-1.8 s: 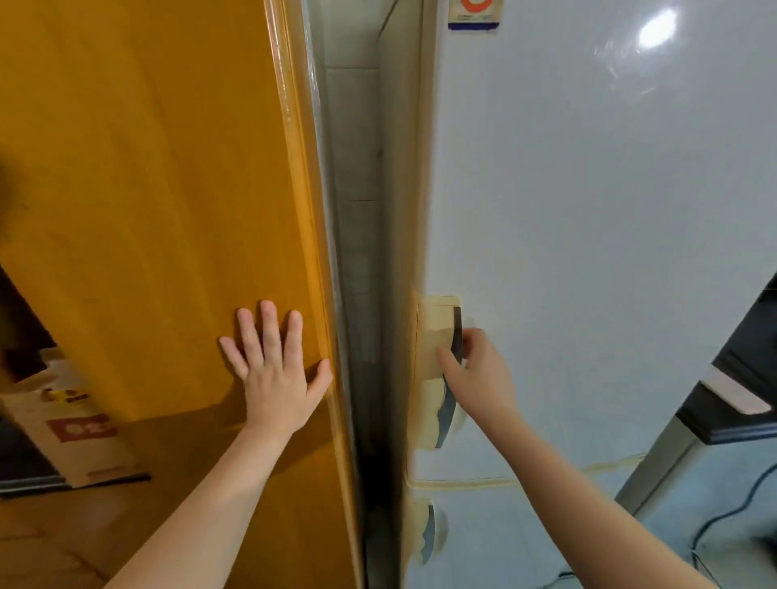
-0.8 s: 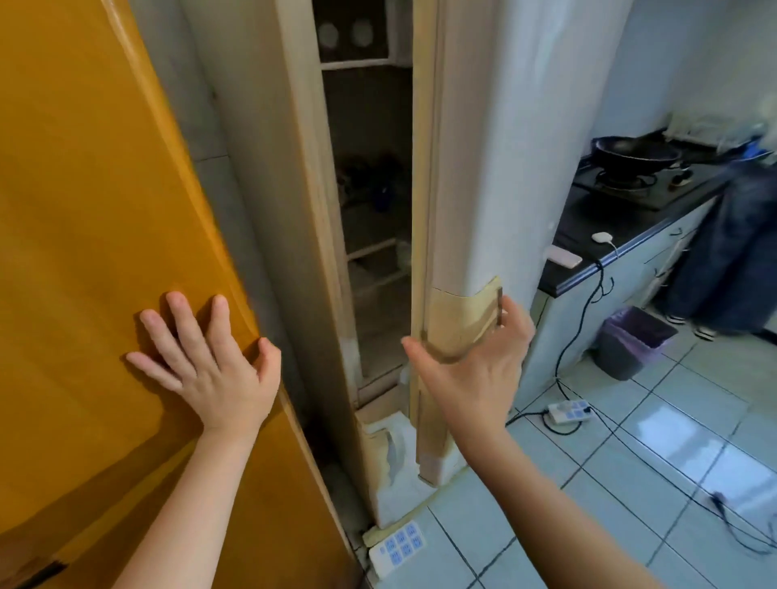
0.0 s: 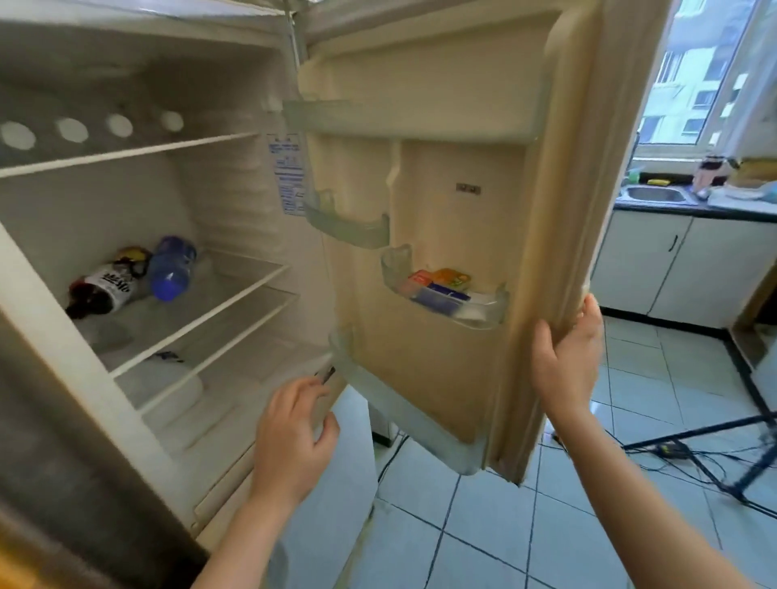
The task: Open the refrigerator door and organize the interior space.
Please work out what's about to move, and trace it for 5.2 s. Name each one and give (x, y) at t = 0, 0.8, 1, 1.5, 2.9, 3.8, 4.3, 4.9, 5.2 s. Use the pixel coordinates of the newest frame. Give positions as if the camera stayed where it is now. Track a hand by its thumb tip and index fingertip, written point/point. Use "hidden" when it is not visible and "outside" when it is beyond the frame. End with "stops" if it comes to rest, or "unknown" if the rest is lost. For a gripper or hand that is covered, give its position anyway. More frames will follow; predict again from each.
white upper refrigerator door: (449, 237) (463, 188) (450, 184) (430, 188) (336, 221) stops
iced tea bottle with black cap: (109, 285) (109, 285) (109, 285) (109, 285) (109, 285) (107, 253) (121, 240) (115, 246) (113, 248)
blue drink bottle: (171, 267) (171, 267) (171, 267) (171, 267) (171, 267) (173, 247) (183, 224) stops
left hand: (329, 415)/(329, 395) (367, 244)/(344, 209) (376, 243)/(353, 207) (384, 243)/(375, 199) (116, 289)/(88, 293) (100, 249)/(73, 247) (101, 200)/(91, 213) (122, 241)/(67, 214) (138, 256)/(100, 246)
right hand: (545, 323)/(578, 296) (502, 240)/(501, 241) (501, 228)/(503, 229) (481, 208)/(490, 209) (215, 269)/(188, 255) (175, 261)/(162, 231) (166, 207)/(168, 200) (181, 252)/(189, 226) (183, 250)/(196, 224)

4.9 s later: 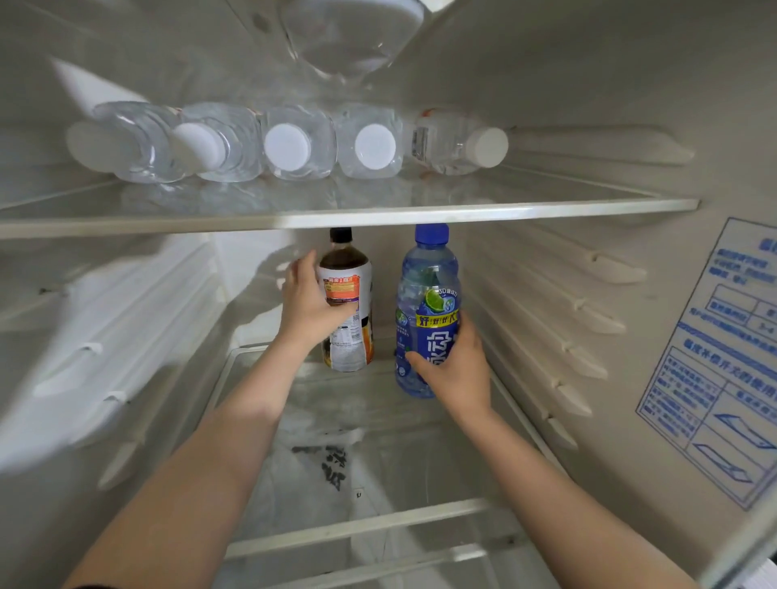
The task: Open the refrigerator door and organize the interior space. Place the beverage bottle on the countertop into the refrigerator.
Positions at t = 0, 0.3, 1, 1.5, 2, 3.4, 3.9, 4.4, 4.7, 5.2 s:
iced tea bottle with black cap: (346, 304) (345, 305) (358, 305) (367, 297) (382, 309) (460, 310) (460, 324) (460, 324) hidden hidden
blue drink bottle: (429, 316) (433, 311) (442, 295) (445, 285) (446, 283) (446, 283) (446, 283) hidden hidden hidden
left hand: (351, 305)/(316, 250) (360, 329)/(332, 297) (380, 333)/(340, 310) (388, 327)/(349, 309) (405, 347)/(369, 322) (486, 368)/(449, 323) (463, 382)/(441, 348) outside unknown
right hand: (407, 356)/(442, 315) (415, 348)/(457, 313) (426, 333)/(466, 305) (430, 325)/(470, 299) (442, 349)/(467, 330) (510, 444)/(503, 422) (506, 456)/(498, 427) outside unknown

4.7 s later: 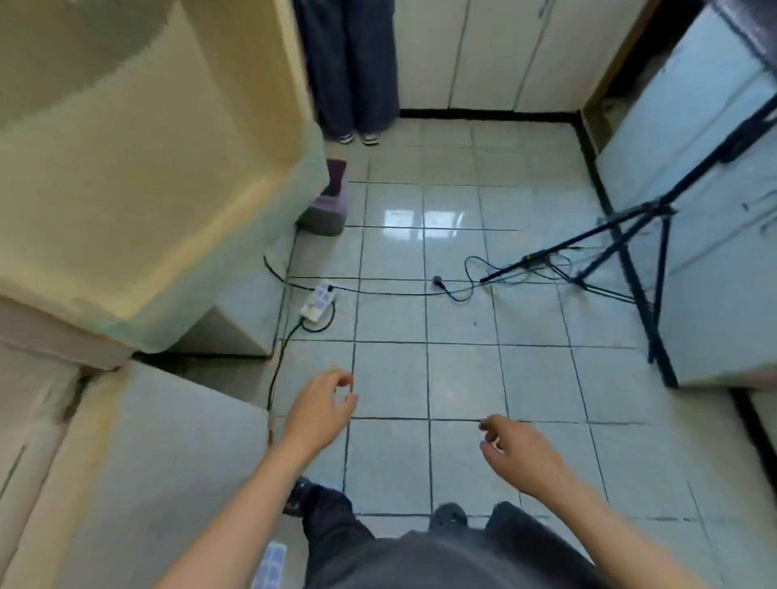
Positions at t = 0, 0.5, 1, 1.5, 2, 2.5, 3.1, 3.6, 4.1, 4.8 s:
cola bottle with yellow cap: hidden hidden outside outside outside outside outside outside outside (700, 500)
left hand: (352, 390)/(351, 377) (537, 448)/(530, 445) (727, 381)/(708, 379) outside outside outside outside outside outside (668, 453)/(635, 437)
right hand: (480, 439)/(476, 421) outside outside outside outside outside outside outside outside outside

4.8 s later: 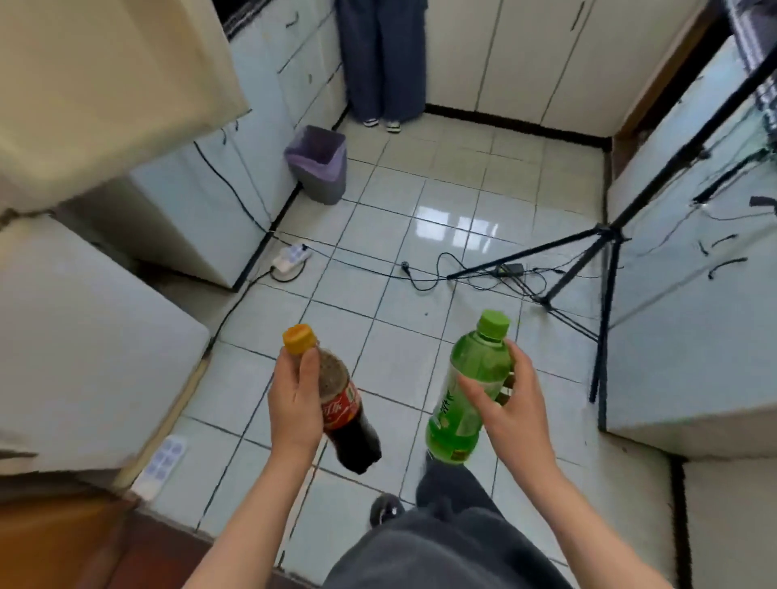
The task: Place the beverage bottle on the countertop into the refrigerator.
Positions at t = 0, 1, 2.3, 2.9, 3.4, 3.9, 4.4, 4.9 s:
cola bottle with yellow cap: (336, 401) outside outside outside outside outside outside hidden
green tea bottle with green cap: (469, 391) outside outside outside outside outside outside hidden
left hand: (310, 345)/(318, 340) outside outside outside outside outside outside (101, 323)/(111, 318)
right hand: (462, 380)/(493, 336) outside outside outside outside outside (17, 231)/(8, 220) (231, 382)/(245, 380)

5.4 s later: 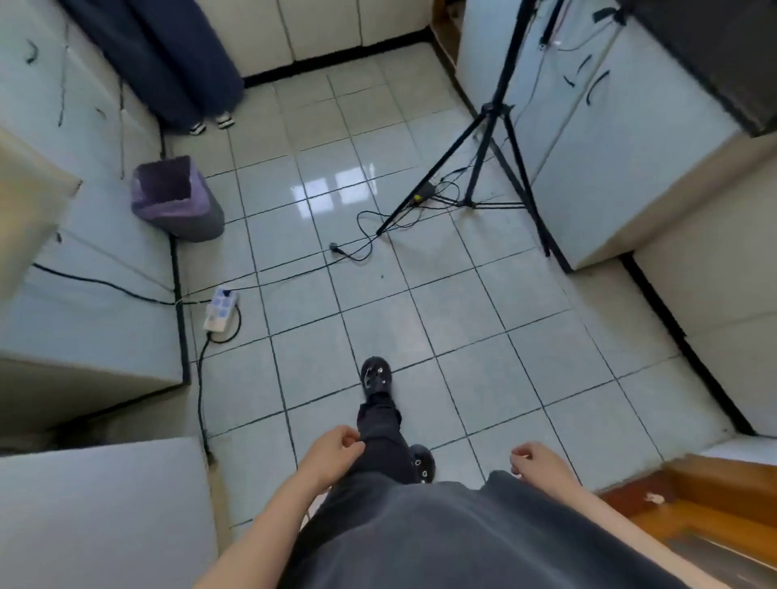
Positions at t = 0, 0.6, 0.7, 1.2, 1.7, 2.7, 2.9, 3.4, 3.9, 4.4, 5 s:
yellowish green tea bottle: hidden outside outside outside outside outside outside outside outside (541, 289) (292, 427)
green tea bottle with green cap: hidden outside outside outside outside outside outside outside outside (638, 220) (330, 286)
left hand: (362, 444)/(360, 438) (535, 275)/(525, 277) (570, 260)/(559, 263) (743, 277)/(732, 280) outside outside outside outside outside (520, 237)/(528, 235) (216, 432)/(212, 417)
right hand: (513, 463)/(510, 464) (687, 407)/(677, 406) (712, 399)/(699, 398) outside outside outside outside outside outside (661, 165)/(627, 167) (281, 274)/(270, 248)

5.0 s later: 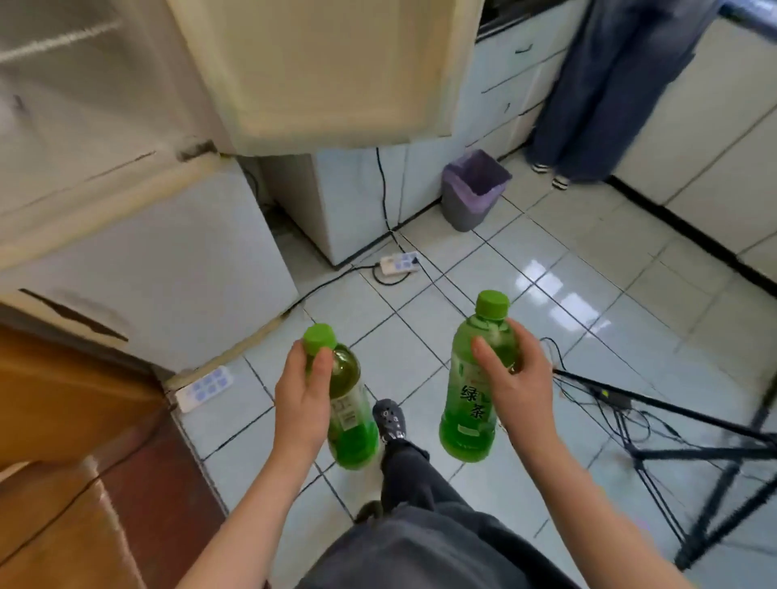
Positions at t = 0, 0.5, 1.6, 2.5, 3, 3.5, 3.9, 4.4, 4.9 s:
yellowish green tea bottle: (342, 401) (192, 257) outside outside outside outside outside stops
green tea bottle with green cap: (477, 380) (300, 198) outside outside outside outside outside outside outside
left hand: (324, 348)/(333, 338) (144, 216)/(157, 207) outside outside outside outside outside outside outside
right hand: (470, 340)/(487, 315) (274, 170)/(279, 150) outside outside outside outside outside outside (48, 23)/(18, 8)

